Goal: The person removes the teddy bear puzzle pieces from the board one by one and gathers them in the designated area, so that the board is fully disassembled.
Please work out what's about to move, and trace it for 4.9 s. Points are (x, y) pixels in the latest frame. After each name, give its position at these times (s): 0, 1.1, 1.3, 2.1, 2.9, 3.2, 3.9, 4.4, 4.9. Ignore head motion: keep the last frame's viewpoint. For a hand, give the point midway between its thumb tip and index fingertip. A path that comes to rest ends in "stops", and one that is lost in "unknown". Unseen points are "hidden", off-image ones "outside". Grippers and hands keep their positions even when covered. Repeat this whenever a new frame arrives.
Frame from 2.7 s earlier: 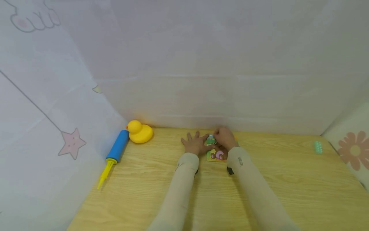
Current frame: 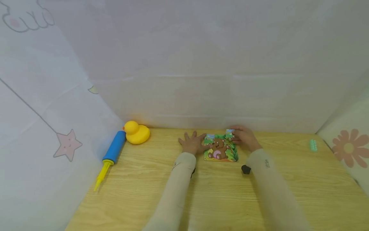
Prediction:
blue and green corner puzzle piece: (229, 134) (247, 138) stops
right hand: (227, 130) (245, 134) (245, 134) (248, 133) (231, 131) (225, 133) (220, 135) stops

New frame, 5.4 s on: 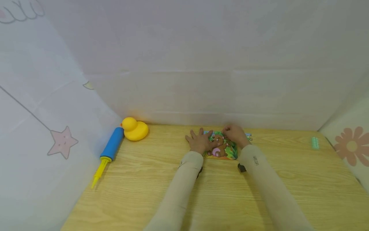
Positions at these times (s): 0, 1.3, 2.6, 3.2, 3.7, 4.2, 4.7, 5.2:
brown and green bear-head puzzle piece: (219, 136) (219, 135) (254, 134) (266, 137) stops
right hand: (218, 132) (218, 129) (252, 129) (266, 132) (265, 133) unknown

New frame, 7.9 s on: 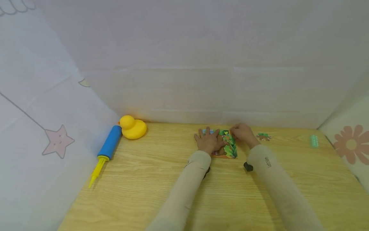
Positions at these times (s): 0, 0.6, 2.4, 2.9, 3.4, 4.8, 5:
green and yellow corner puzzle piece: (227, 134) (228, 134) hidden (282, 136) (281, 139) stops

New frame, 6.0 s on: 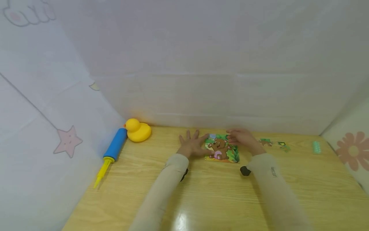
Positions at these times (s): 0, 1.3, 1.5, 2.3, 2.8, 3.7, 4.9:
yellow, green and brown edge puzzle piece: (210, 147) (210, 147) (210, 147) (211, 147) (212, 145) (243, 142) (253, 149)
right hand: (223, 132) (212, 142) (212, 142) (212, 140) (211, 141) (243, 137) (254, 143)

